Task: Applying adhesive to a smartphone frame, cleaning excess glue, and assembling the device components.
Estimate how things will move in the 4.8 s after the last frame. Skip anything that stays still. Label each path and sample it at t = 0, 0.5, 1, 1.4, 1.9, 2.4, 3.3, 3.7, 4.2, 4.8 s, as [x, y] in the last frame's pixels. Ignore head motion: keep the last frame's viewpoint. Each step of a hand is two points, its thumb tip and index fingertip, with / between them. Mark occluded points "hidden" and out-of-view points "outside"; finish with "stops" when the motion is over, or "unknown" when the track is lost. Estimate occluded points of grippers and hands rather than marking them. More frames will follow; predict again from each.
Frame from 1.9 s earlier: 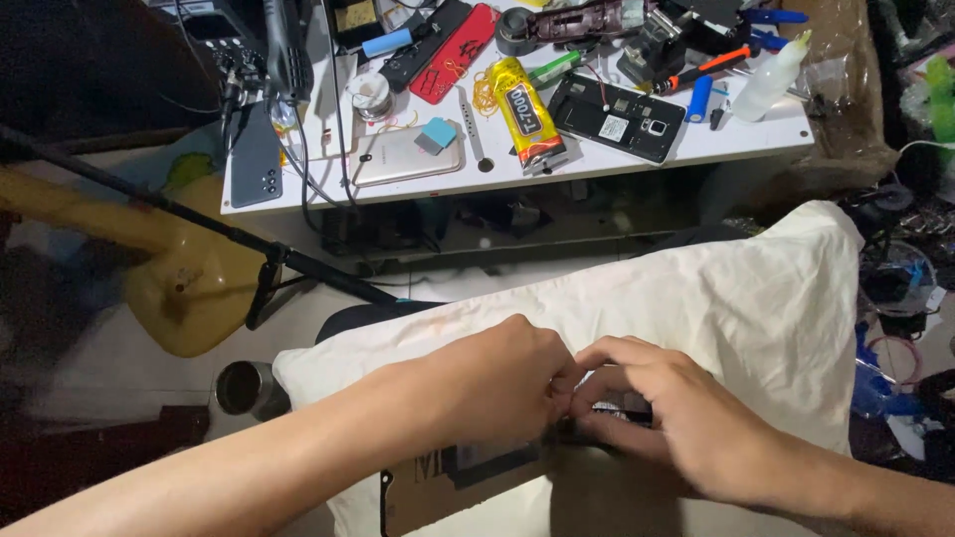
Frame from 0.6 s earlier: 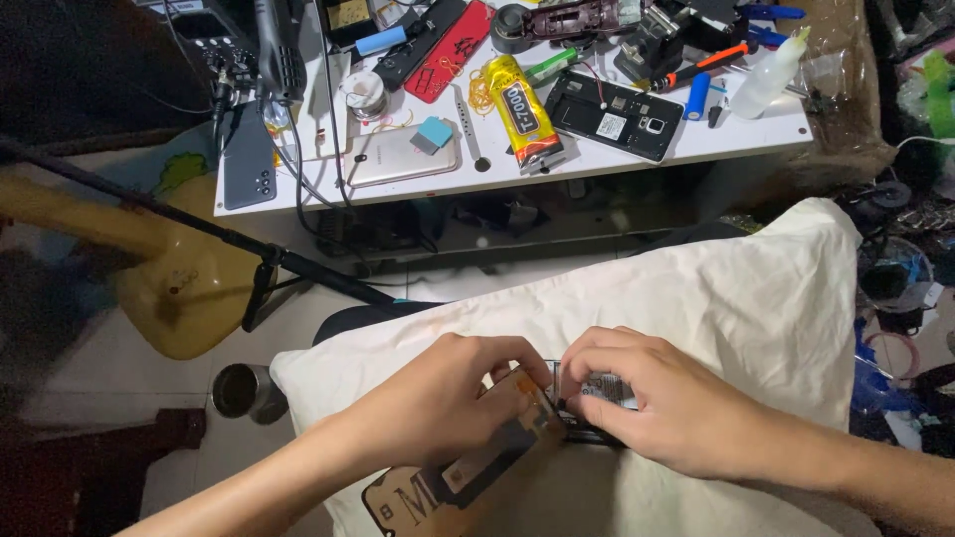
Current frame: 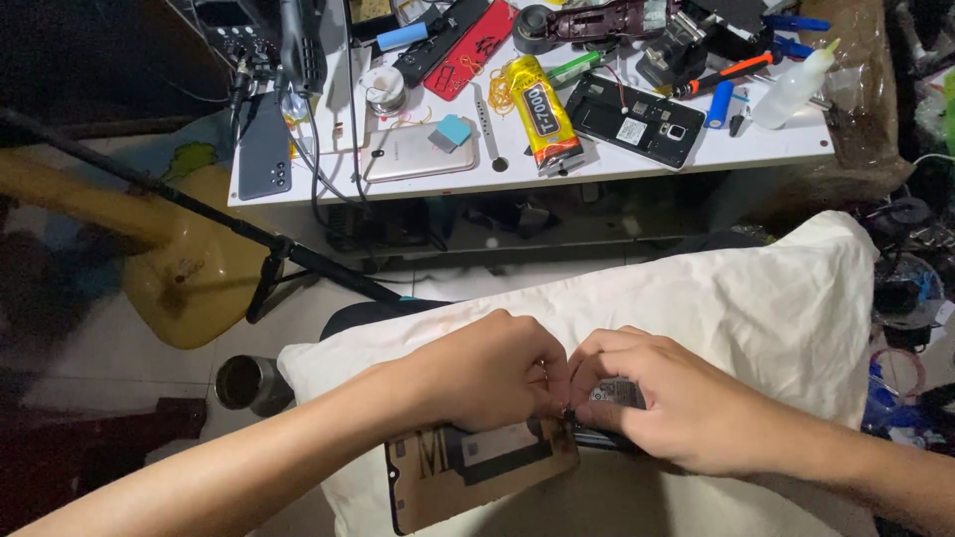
phone display panel with copper backing: [480, 462] [445, 434] [430, 333] [469, 252] [426, 176] [413, 175] [382, 171] [355, 225] [355, 258] hidden
phone frame with exposed battery and circuit boards: [634, 410] [635, 410] [592, 312] [532, 224] [488, 155] [451, 170] [482, 178] [433, 220] [433, 242] [444, 247]
left hand: [545, 398]/[552, 410] [512, 369]/[526, 337] [343, 285]/[391, 240] [387, 193]/[421, 122] [351, 149]/[399, 47] [360, 215]/[424, 91] [387, 212]/[343, 96] [365, 302]/[338, 129] [354, 306]/[346, 184] [365, 308]/[357, 191]
right hand: [577, 410]/[567, 415] [605, 472]/[576, 357] [566, 326]/[561, 234] [492, 243]/[516, 131] [459, 210]/[503, 48] [436, 217]/[478, 99] [488, 242]/[497, 122] [468, 308]/[474, 164] [515, 280]/[471, 203] [539, 293]/[482, 211]

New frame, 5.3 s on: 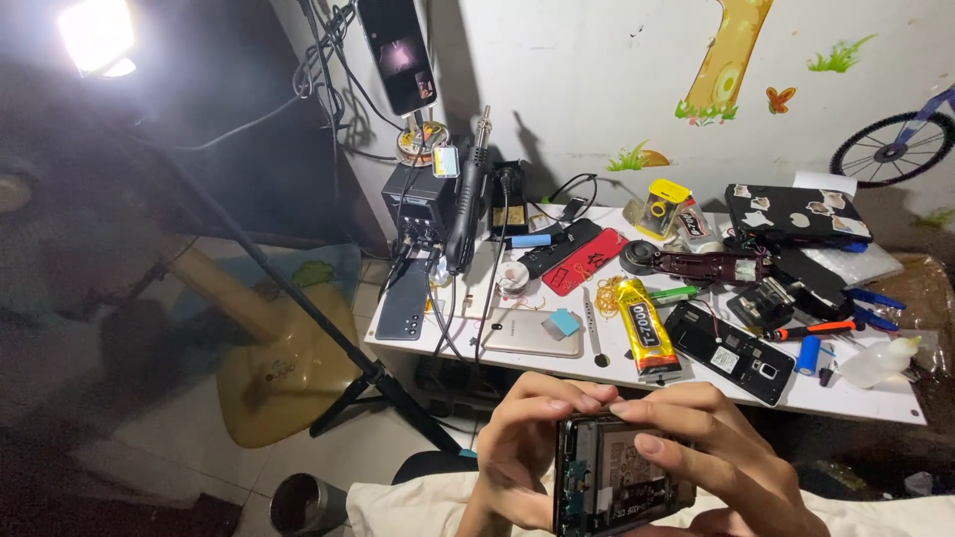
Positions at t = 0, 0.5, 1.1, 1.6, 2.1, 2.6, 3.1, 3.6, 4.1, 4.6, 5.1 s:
phone display panel with copper backing: hidden hidden [589, 474] [573, 504] hidden hidden hidden hidden hidden hidden hidden
phone frame with exposed battery and circuit boards: [624, 474] [632, 467] [635, 471] [637, 504] [641, 505] [637, 504] [636, 494] [631, 485] [627, 474] [668, 432] [658, 438]
left hand: [568, 511]/[562, 405] outside/[571, 397] outside/[568, 392] outside/[567, 431] outside/[570, 425] outside/[568, 425] outside/[563, 423] outside/[571, 411] outside/[576, 403] [606, 456]/[593, 374] [598, 441]/[585, 382]
right hand: outside/[641, 436] [621, 530]/[651, 424] outside/[652, 408] outside/[659, 453] outside/[654, 461] outside/[649, 455] outside/[647, 440] outside/[631, 437] [623, 532]/[624, 432] [640, 471]/[664, 400] [640, 465]/[652, 411]

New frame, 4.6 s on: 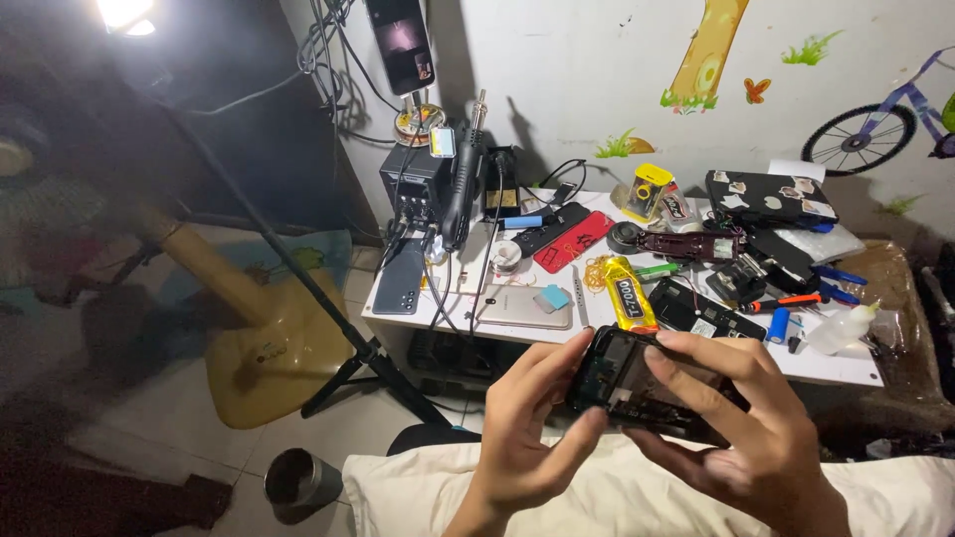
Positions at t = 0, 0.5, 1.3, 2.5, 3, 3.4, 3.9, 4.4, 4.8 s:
phone frame with exposed battery and circuit boards: [657, 386] [647, 393] [655, 401] [654, 413] [655, 406] [669, 386] [642, 328] [658, 335] [661, 339]
left hand: [600, 408]/[588, 335] [592, 396]/[580, 342] [606, 427]/[589, 350] [592, 434]/[587, 366] [594, 414]/[592, 361] [605, 384]/[596, 347] [572, 350]/[558, 321] [589, 362]/[571, 332] [591, 363]/[581, 334]
right hand: [630, 426]/[653, 358] [629, 422]/[641, 368] [658, 433]/[652, 386] [648, 452]/[608, 443] [650, 447]/[605, 427] [641, 431]/[639, 377] [673, 347]/[695, 288] [621, 344]/[635, 306] [623, 357]/[644, 315]

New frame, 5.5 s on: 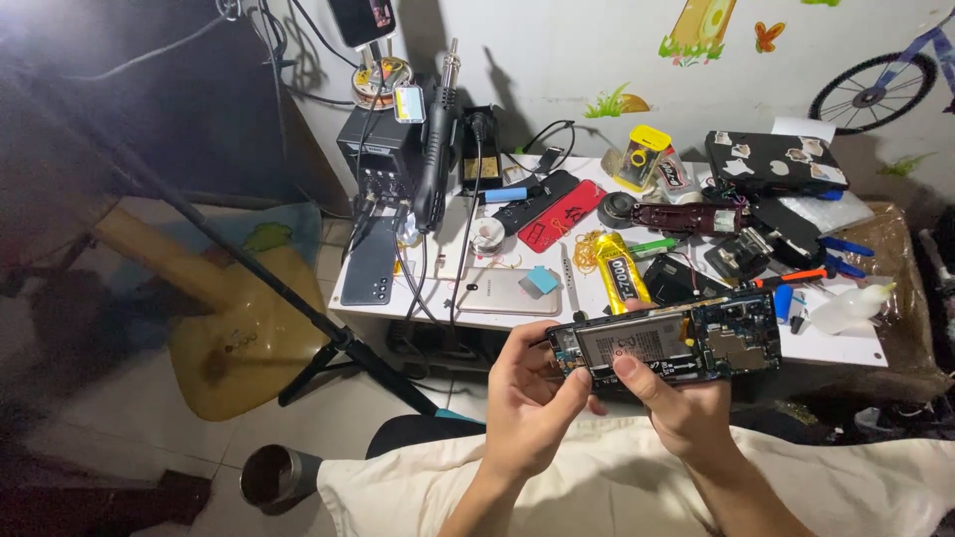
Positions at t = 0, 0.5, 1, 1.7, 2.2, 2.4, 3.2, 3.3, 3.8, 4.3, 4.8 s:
phone frame with exposed battery and circuit boards: [666, 342] [665, 343] [671, 339] [662, 398] [667, 404] [667, 407] [731, 415] [731, 415] [724, 417] [707, 404] [716, 399]
left hand: [586, 371]/[563, 334] [587, 371]/[566, 335] [585, 392]/[580, 325] [657, 478]/[596, 374] outside/[608, 383] outside/[609, 390] [637, 483]/[611, 368] [640, 484]/[609, 364] [629, 459]/[607, 361] [612, 448]/[597, 360] [609, 443]/[597, 346]
right hand: [622, 360]/[640, 313] [621, 360]/[633, 312] [638, 357]/[637, 297] [666, 388]/[610, 331] [674, 397]/[619, 333] [673, 392]/[623, 344] [681, 434]/[681, 348] [687, 434]/[680, 348] [695, 433]/[680, 350] [676, 421]/[664, 338] [702, 413]/[661, 324]

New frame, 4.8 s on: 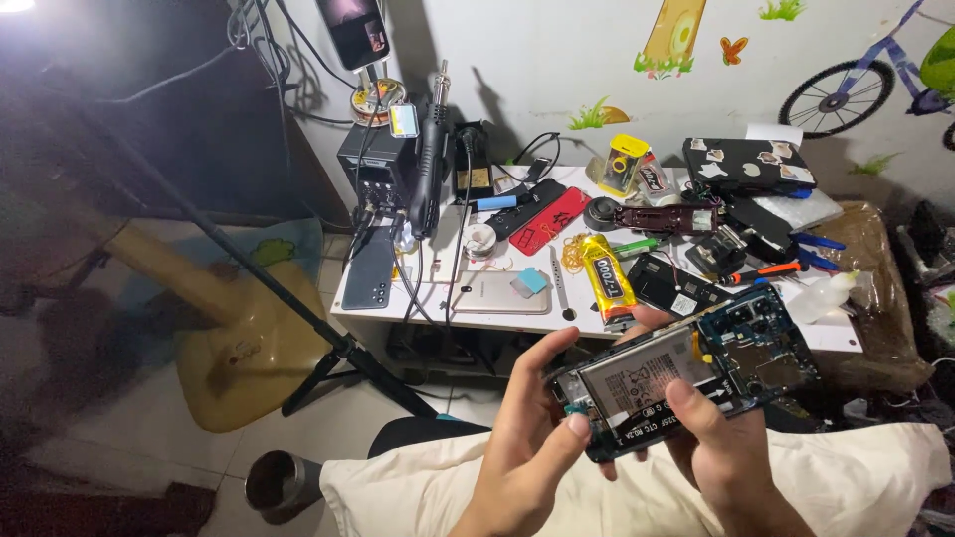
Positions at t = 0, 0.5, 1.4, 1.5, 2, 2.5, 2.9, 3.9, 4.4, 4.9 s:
phone display panel with copper backing: hidden [687, 401] [777, 478] [782, 471] [750, 472] [676, 486] [619, 467] [664, 483] [655, 461] [641, 454]
phone frame with exposed battery and circuit boards: [682, 373] [687, 410] hidden hidden hidden hidden hidden [654, 483] [647, 465] [633, 459]
left hand: [587, 415]/[577, 332] [589, 429]/[604, 417] [595, 528]/[625, 527] [592, 519]/[626, 493] [553, 477]/[573, 445] [629, 473]/[655, 398] outside/[593, 377] outside/[669, 413] [652, 523]/[653, 389] [644, 493]/[644, 380]
right hand: [669, 384]/[634, 310] [654, 413]/[687, 377] [819, 465]/[737, 459] [819, 453]/[738, 454] [828, 463]/[747, 451] [686, 484]/[698, 482] [712, 373]/[731, 309] outside/[674, 494] [657, 492]/[669, 473] [641, 474]/[652, 452]

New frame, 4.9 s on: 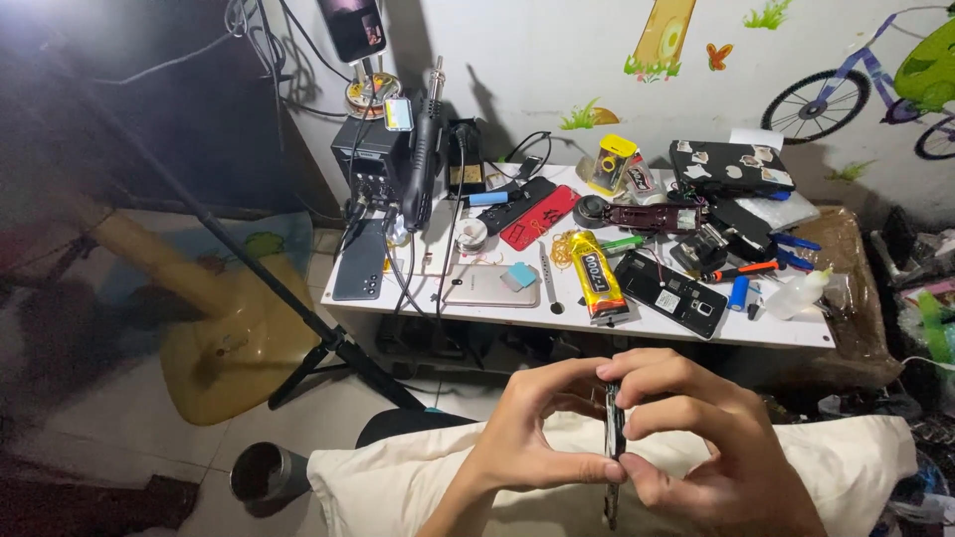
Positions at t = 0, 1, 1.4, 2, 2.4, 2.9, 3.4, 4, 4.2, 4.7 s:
phone display panel with copper backing: [619, 440] [607, 429] [609, 427] [599, 400] [593, 382] [584, 371] [543, 363] [495, 353] [484, 350] [473, 337]
phone frame with exposed battery and circuit boards: [612, 445] [602, 433] [603, 432] [591, 400] [584, 384] [575, 378] [511, 351] hidden hidden hidden
small light-blue pry scraper: [518, 276] [518, 276] [518, 276] [518, 276] [518, 276] [518, 276] [518, 276] [518, 276] [517, 276] [555, 268]
left hand: [622, 476]/[624, 371] [610, 450]/[610, 366] [611, 446]/[609, 364] [596, 414]/[587, 341] [600, 400]/[570, 325] [603, 391]/[561, 326] [540, 377]/[499, 314] [467, 365]/[442, 309] [458, 358]/[431, 305] [438, 352]/[410, 306]
right hand: [620, 459]/[630, 437] [608, 439]/[614, 422] [612, 431]/[620, 418] [606, 397]/[600, 357] [615, 382]/[598, 343] [608, 372]/[593, 355] [736, 280]/[716, 273] [560, 286]/[550, 272] [517, 281]/[517, 256] [548, 272]/[551, 269]

